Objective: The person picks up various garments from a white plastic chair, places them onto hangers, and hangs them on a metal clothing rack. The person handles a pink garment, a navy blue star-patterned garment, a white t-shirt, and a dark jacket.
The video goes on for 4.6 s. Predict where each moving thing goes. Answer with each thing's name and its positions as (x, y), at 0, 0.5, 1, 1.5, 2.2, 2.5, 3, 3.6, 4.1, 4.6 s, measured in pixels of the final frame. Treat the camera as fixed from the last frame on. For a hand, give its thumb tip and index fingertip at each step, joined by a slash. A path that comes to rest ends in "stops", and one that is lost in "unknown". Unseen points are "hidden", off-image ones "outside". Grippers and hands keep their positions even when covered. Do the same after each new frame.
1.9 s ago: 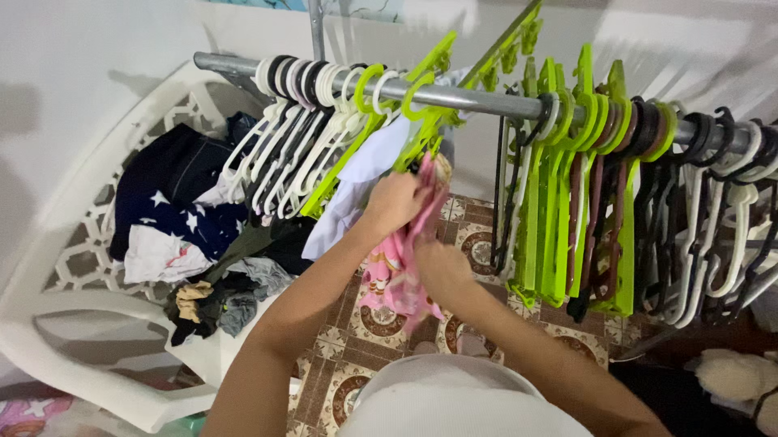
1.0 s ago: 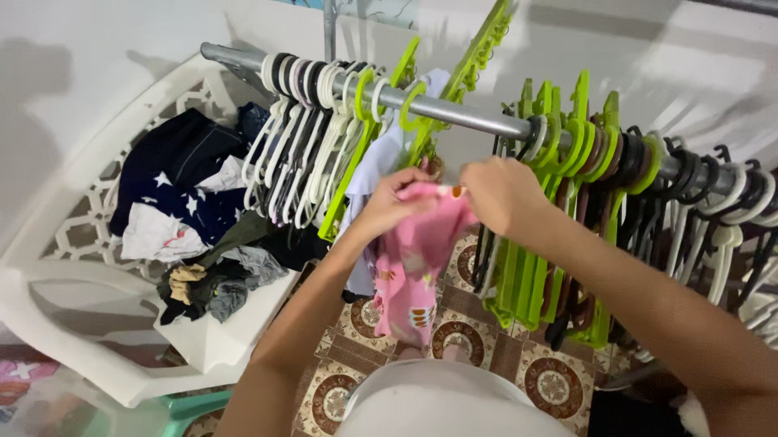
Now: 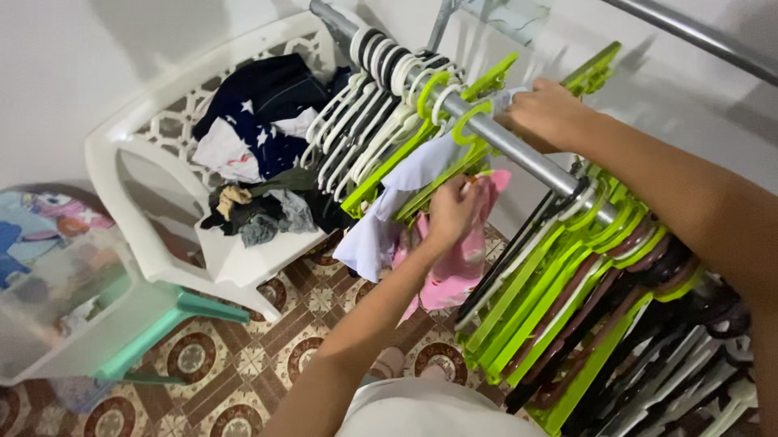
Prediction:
navy star-patterned garment: (265, 136) (265, 136) (265, 136) (265, 136) (265, 136) (265, 136) (265, 136) (265, 136) (275, 172) (277, 143)
lime green clip hanger: (484, 148) (484, 159) (479, 162) (482, 157) (479, 201) stops
left hand: (481, 180)/(477, 193) (479, 190)/(473, 194) (478, 185)/(475, 186) (486, 197)/(471, 185) (414, 214)/(416, 206) (297, 203)/(308, 198) (163, 239)/(178, 236) (183, 215)/(191, 214) (207, 204)/(213, 205) (222, 205)/(228, 204)
right hand: (518, 137)/(510, 129) (499, 167)/(515, 158) (494, 172)/(509, 155) (509, 157)/(509, 150) (469, 114)/(460, 101) (320, 172)/(312, 162) (209, 195)/(207, 194) (269, 177)/(270, 174) (287, 189)/(299, 186) (275, 97)/(282, 99)

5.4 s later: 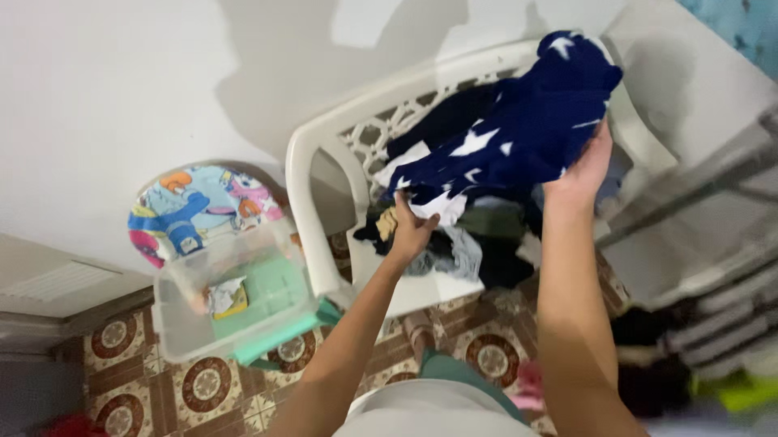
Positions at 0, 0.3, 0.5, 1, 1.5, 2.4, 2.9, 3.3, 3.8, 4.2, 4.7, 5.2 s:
navy star-patterned garment: (517, 134) (502, 236) (502, 313) outside outside outside outside outside outside outside outside outside
left hand: (437, 215)/(405, 188) (419, 252)/(390, 222) (412, 284)/(409, 245) (574, 431)/(591, 380) outside/(624, 406) (608, 378)/(625, 378) (679, 398)/(673, 397) outside outside outside outside outside
right hand: (599, 99)/(584, 69) (602, 199)/(573, 179) (594, 284)/(561, 266) outside outside outside outside outside outside outside outside outside

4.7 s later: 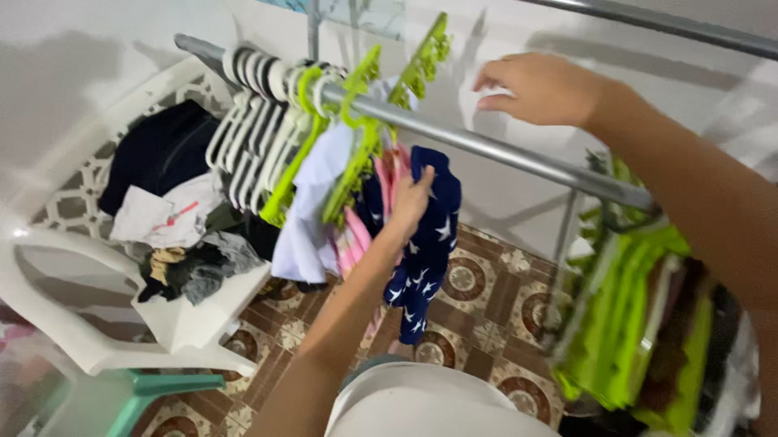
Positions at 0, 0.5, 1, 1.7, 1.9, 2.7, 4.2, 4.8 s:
navy star-patterned garment: (430, 237) (431, 222) (432, 218) (426, 219) (426, 220) (427, 223) (424, 230) (444, 220)
lime green clip hanger: (379, 127) (376, 140) (368, 138) (365, 140) (366, 141) (367, 146) (373, 124) (373, 124)
left hand: (431, 168)/(431, 173) (434, 167)/(441, 168) (427, 171)/(434, 177) (415, 171)/(414, 176) (414, 171)/(412, 178) (413, 172)/(407, 174) (419, 169)/(424, 170) (412, 169)/(417, 170)
right hand: (479, 106)/(480, 85) (427, 123)/(402, 103) (419, 132)/(399, 115) (413, 139)/(402, 127) (414, 137)/(404, 126) (416, 140)/(402, 130) (473, 171)/(475, 174) (478, 196)/(485, 185)

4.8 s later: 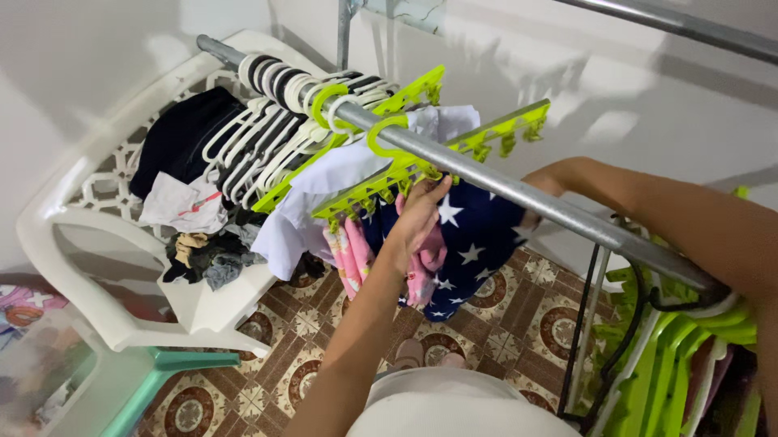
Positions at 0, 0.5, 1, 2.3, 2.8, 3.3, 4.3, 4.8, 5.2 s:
navy star-patterned garment: (474, 237) (493, 238) (466, 248) (464, 228) (453, 251) (459, 257) (463, 254) (463, 255) (468, 235)
lime green clip hanger: (419, 168) (419, 168) (419, 168) (413, 160) (402, 165) (418, 165) (411, 166) (407, 168) (411, 173)
left hand: (445, 180)/(449, 180) (496, 208)/(488, 172) (471, 188)/(475, 186) (471, 176)/(463, 171) (473, 183)/(464, 177) (471, 184)/(460, 175) (468, 185)/(462, 187) (464, 181)/(457, 182) (458, 220)/(452, 204)
right hand: (514, 214)/(523, 200) (498, 189)/(511, 191) (517, 227)/(524, 215) (484, 113)/(474, 78) (475, 141)/(465, 131) (478, 164)/(480, 143) (480, 166)/(469, 138) (487, 168)/(476, 142) (458, 114)/(450, 89)

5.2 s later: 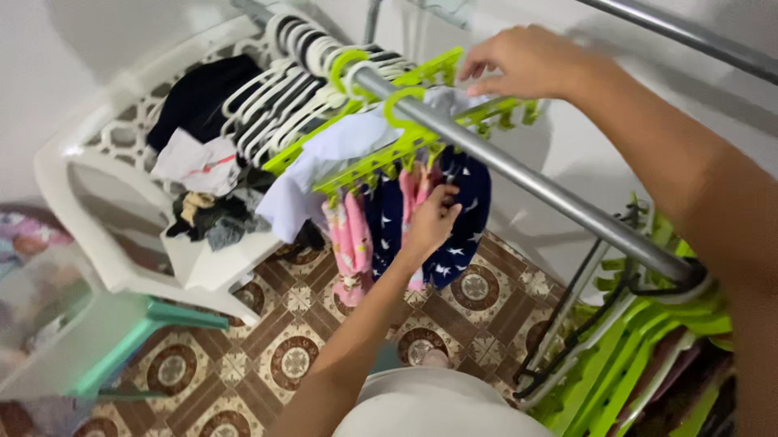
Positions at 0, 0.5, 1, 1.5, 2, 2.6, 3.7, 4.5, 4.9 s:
small beige garment: (196, 206) (196, 206) (196, 206) (196, 206) (197, 267) (162, 243) (246, 275) (417, 345) (432, 291)
left hand: (459, 209)/(455, 193) (283, 208)/(292, 205) (113, 298)/(128, 296) (149, 304)/(157, 303) (170, 308)/(175, 308) (167, 289)/(172, 288) (256, 266)/(258, 258) (439, 279)/(457, 285) (487, 236)/(507, 249)
right hand: (472, 99)/(467, 77) (265, 203)/(261, 188) (158, 251)/(167, 244) (222, 255)/(229, 255) (211, 276)/(210, 272) (174, 238)/(174, 238) (284, 246)/(292, 241) (451, 288)/(464, 270) (470, 247)/(477, 222)

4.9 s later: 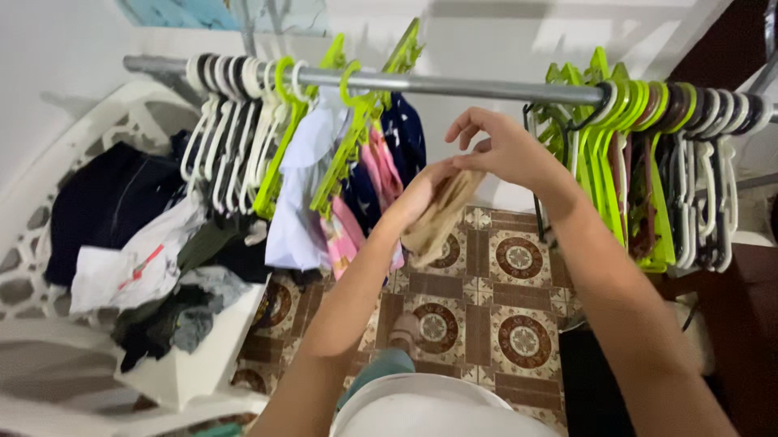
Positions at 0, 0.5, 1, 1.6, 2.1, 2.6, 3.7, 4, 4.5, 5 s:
small beige garment: (440, 216) (432, 170) (460, 135) (445, 101) (443, 113) (444, 111) (402, 110) hidden hidden hidden
lime green clip hanger: (365, 115) (365, 115) (382, 146) (376, 157) (373, 165) (371, 168) (370, 130) (370, 130) hidden hidden
white t-shirt with red mark: (136, 261) (136, 261) (136, 261) (136, 261) (136, 261) (136, 261) (136, 261) (136, 261) (136, 261) (187, 291)
left hand: (453, 165)/(471, 170) (449, 138)/(450, 142) (466, 110)/(467, 116) (445, 108)/(446, 124) (437, 125)/(438, 126) (426, 117)/(437, 118) (313, 204)/(323, 197) (223, 266)/(234, 258) (144, 381)/(154, 371) (186, 403)/(191, 397)
right hand: (453, 162)/(448, 141) (445, 58)/(440, 39) (437, 82)/(418, 69) (444, 72)/(433, 76) (446, 77)/(439, 82) (443, 91)/(428, 90) (345, 182)/(336, 177) (273, 258)/(269, 256) (212, 308)/(211, 310) (200, 312)/(189, 296)

